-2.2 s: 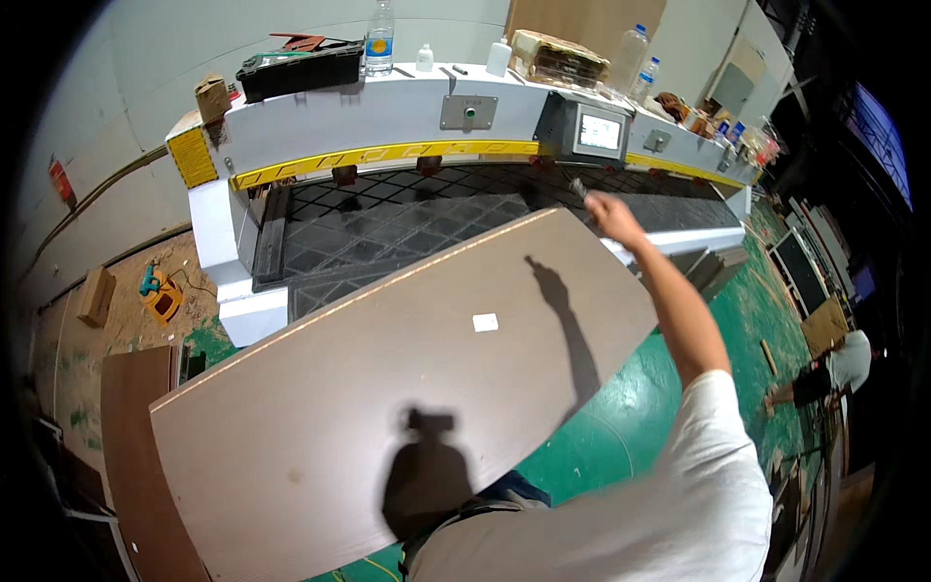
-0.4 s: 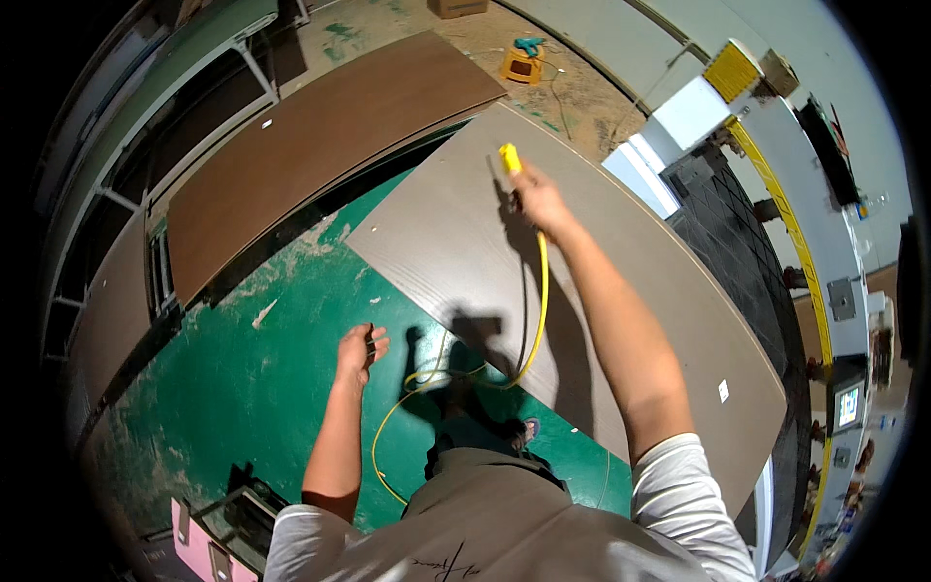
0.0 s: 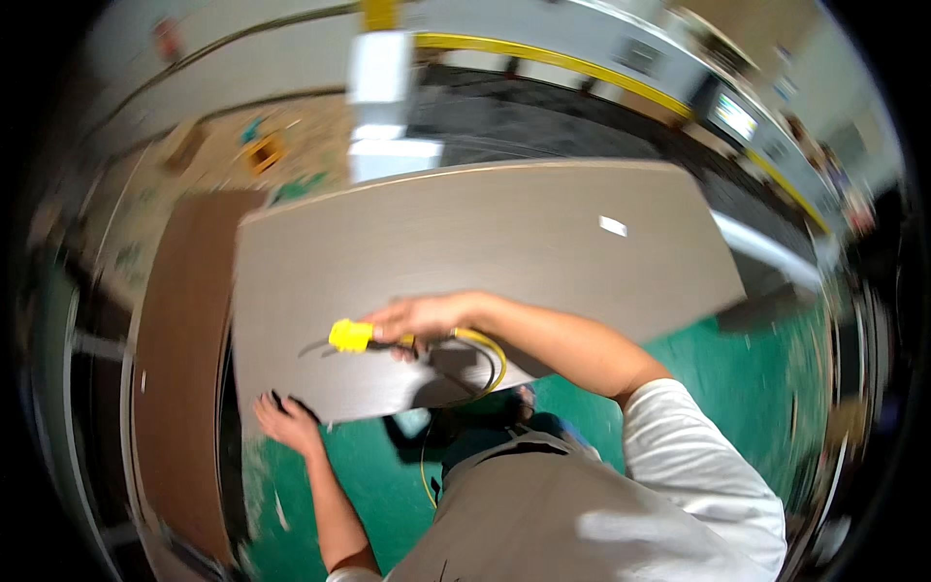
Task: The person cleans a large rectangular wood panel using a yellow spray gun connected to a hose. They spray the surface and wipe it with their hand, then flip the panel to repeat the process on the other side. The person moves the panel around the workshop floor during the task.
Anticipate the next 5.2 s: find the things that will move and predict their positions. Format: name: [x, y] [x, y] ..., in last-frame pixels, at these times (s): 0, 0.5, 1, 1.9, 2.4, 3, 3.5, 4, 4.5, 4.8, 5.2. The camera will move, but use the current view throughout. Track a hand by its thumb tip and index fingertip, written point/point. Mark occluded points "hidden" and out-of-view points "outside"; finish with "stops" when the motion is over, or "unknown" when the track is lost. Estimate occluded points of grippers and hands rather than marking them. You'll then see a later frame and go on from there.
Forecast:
large gray-brown wood panel: [473, 269] [534, 252] [576, 257] [524, 275] [524, 275] [524, 275] [524, 275] [540, 271] [559, 283] [577, 323] [601, 352]
yellow air spray gun with hose: [356, 336] [628, 313] [726, 220] [643, 387] [606, 402] [617, 395] [634, 403] [643, 446] [604, 461] [581, 462] [585, 452]
left hand: [290, 399]/[269, 394] [493, 375]/[486, 347] [548, 392]/[559, 357] [443, 411]/[440, 361] [369, 421]/[342, 377] [461, 405]/[462, 365] [478, 399]/[487, 354] [557, 361]/[575, 337] [528, 373]/[558, 346] [499, 426]/[538, 395] [513, 457]/[542, 427]
right hand: [381, 327]/[366, 324] [642, 320]/[625, 316] [726, 224]/[724, 219] [665, 392]/[646, 382] [629, 407]/[609, 398] [638, 399]/[614, 392] [655, 414]/[639, 398] [632, 465]/[627, 452] [608, 471]/[595, 460] [588, 476]/[576, 468] [587, 420]/[576, 427]

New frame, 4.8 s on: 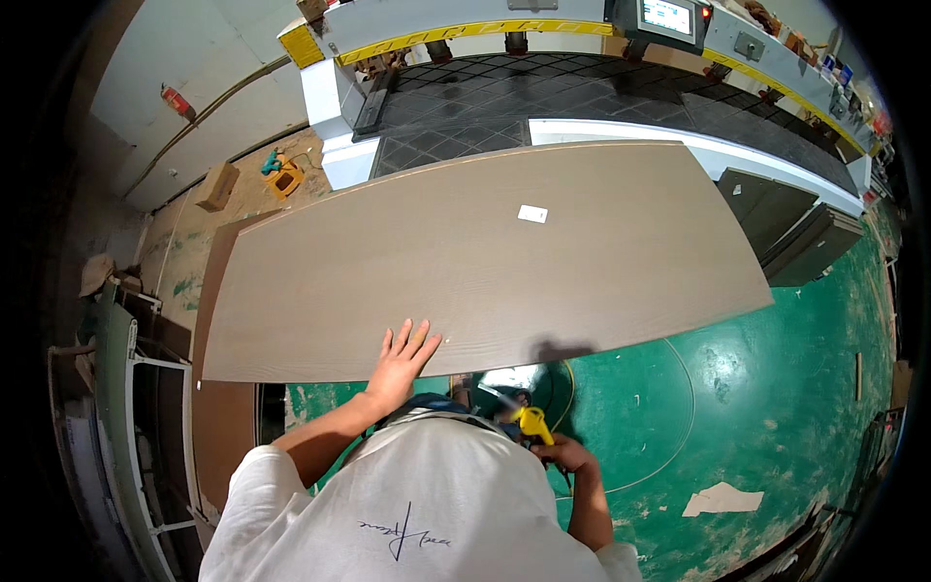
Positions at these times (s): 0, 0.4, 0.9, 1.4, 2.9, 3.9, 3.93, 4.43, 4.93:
large gray-brown wood panel: [465, 262] [470, 284] [463, 275] [415, 113] [457, 294] [458, 279] stops
yellow air spray gun with hose: [534, 425] [525, 410] [597, 413] [632, 8] [566, 142] [511, 239] [515, 226] [385, 271] [294, 241]
left hand: [405, 371]/[436, 339] [392, 394]/[415, 364] [286, 364]/[339, 313] [240, 106]/[233, 95] [304, 369]/[322, 364] [403, 292]/[382, 272] [406, 291]/[387, 271] [292, 303]/[274, 302] [249, 286]/[233, 291]
right hand: [540, 440]/[531, 432] [523, 373]/[515, 382] [595, 437]/[578, 427] [632, 10]/outside [564, 152]/[579, 161] [518, 242]/[512, 258] [520, 232]/[513, 246] [390, 273]/[391, 284] [293, 242]/[298, 250]

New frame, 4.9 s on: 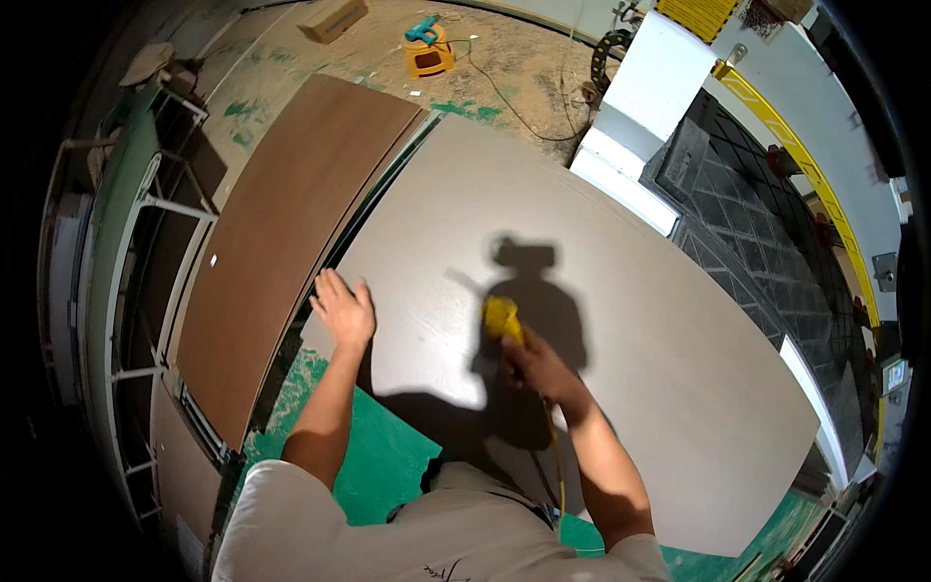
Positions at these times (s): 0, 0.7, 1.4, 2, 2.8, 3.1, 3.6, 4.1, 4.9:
yellow air spray gun with hose: [503, 322] [641, 402] [584, 572] [678, 552] [780, 487] [752, 540] outside outside [658, 559]
left hand: [360, 282]/[326, 269] [579, 181]/[576, 153] [563, 475]/[591, 455] [701, 453]/[719, 431] [796, 415]/[808, 391] [802, 437]/[814, 418] [735, 530]/[749, 527] [655, 524]/[688, 518] [517, 463]/[557, 444]
right hand: [506, 334]/[501, 337] [632, 416]/[621, 417] outside/[567, 581] [669, 560]/[663, 557] [777, 494]/[770, 494] [750, 547]/[747, 540] outside outside [651, 571]/[647, 567]

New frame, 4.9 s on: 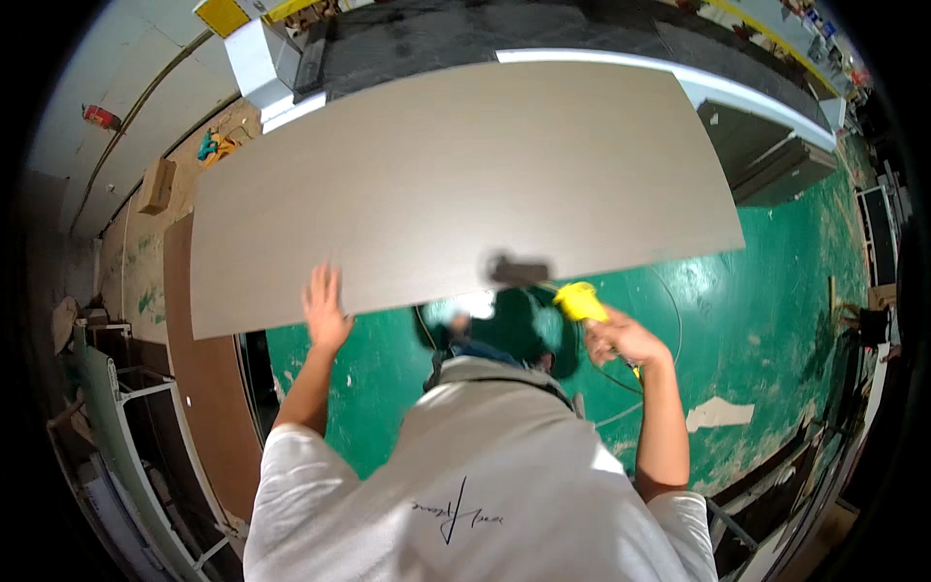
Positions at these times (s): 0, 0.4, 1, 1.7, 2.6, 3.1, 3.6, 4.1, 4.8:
large gray-brown wood panel: [458, 186] [442, 198] [443, 179] [454, 169] [468, 69] [524, 66] [456, 174] [457, 279] [445, 276]
yellow air spray gun with hose: [582, 303] [595, 174] [529, 307] [572, 374] outside outside outside [445, 83] [376, 123]
left hand: [347, 315]/[335, 269] [267, 331]/[238, 307] [379, 307]/[371, 263] [410, 286]/[436, 248] [210, 16]/[199, 5] [218, 88]/[196, 81] [315, 353]/[304, 336] [386, 473]/[398, 452] [428, 474]/[439, 457]
right hand: [588, 321]/[584, 323] [590, 180]/[589, 190] [533, 324]/[529, 323] [574, 394]/[565, 389] outside outside outside [453, 96]/[461, 94] [385, 126]/[375, 114]

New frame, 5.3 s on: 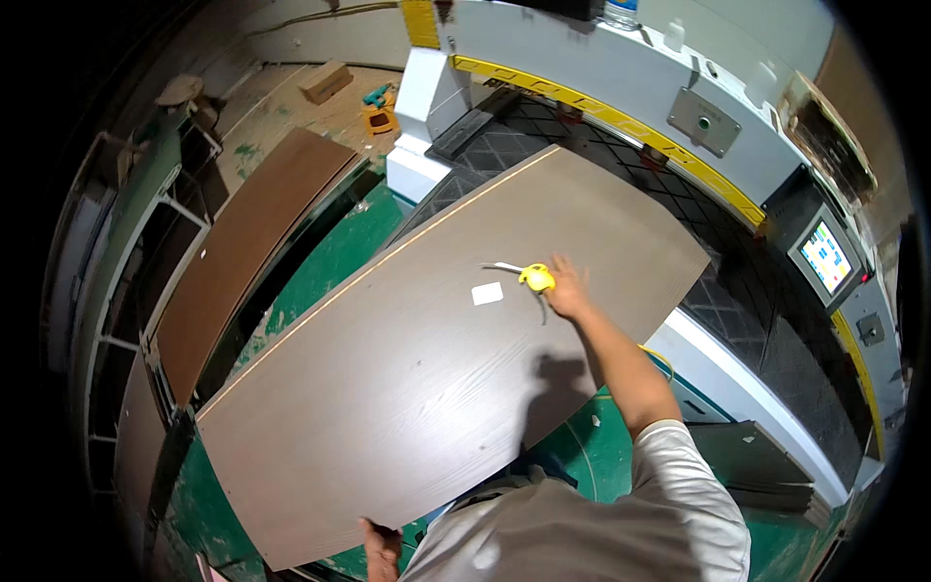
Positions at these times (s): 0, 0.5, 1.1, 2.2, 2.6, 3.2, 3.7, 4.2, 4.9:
large gray-brown wood panel: [436, 356] [437, 371] [466, 342] [459, 333] [460, 333] [461, 338] [458, 346] [435, 337] [435, 337]
yellow air spray gun with hose: [538, 278] [614, 346] [624, 312] [706, 269] [716, 188] [675, 246] [662, 452] [654, 493] [654, 490]
left hand: [360, 517]/[377, 506] [272, 543]/[271, 557] [295, 548]/[303, 555] [301, 532]/[306, 535] [303, 522]/[311, 527] [299, 536]/[316, 543] [314, 537]/[308, 549] outside outside
right hand: [545, 288]/[543, 266] [613, 352]/[623, 341] [615, 323]/[633, 306] [705, 284]/[697, 277] [693, 204]/[690, 195] [663, 289]/[660, 271] [654, 481]/[650, 480] [656, 515]/[652, 511] [651, 508]/[648, 504]

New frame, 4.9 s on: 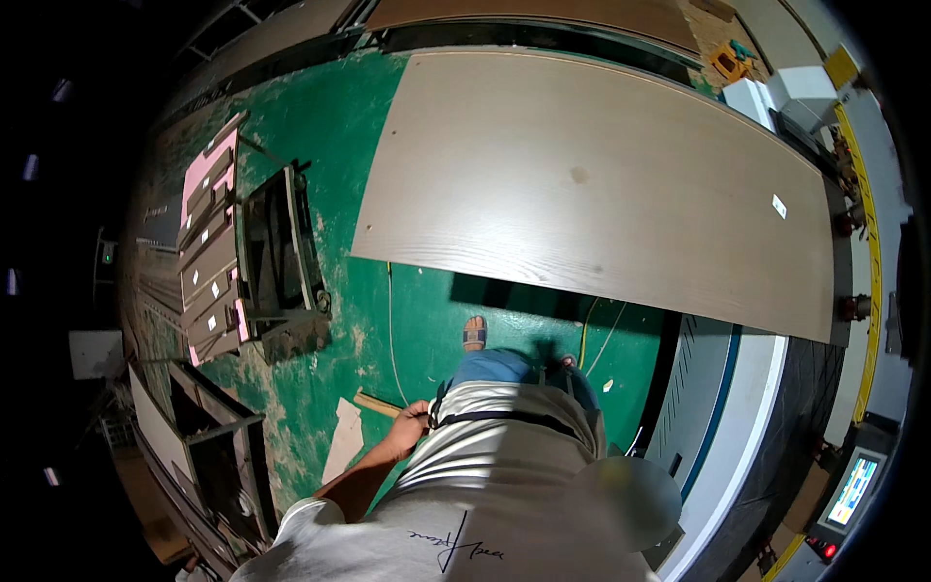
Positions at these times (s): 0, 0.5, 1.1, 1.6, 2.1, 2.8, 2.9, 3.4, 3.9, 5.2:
yellow air spray gun with hose: [613, 467] [624, 463] [619, 478] [669, 462] [656, 391] [549, 315] [530, 343] [637, 358] [695, 507] [638, 465]
left hand: [434, 420]/[434, 416] [430, 446]/[435, 436] [426, 458]/[431, 450] [394, 431]/[386, 433] [414, 346]/[409, 357] [363, 219]/[355, 211] [359, 220]/[353, 211] [356, 214]/[351, 212] stops
right hand: [592, 476]/[592, 471] [586, 479]/[587, 475] [581, 508]/[584, 505] [641, 482]/[642, 471] [657, 414]/[633, 400] [550, 342]/[541, 334] [536, 385]/[530, 352] [619, 388]/[614, 378] [688, 494]/[684, 491] [605, 475]/[605, 477]

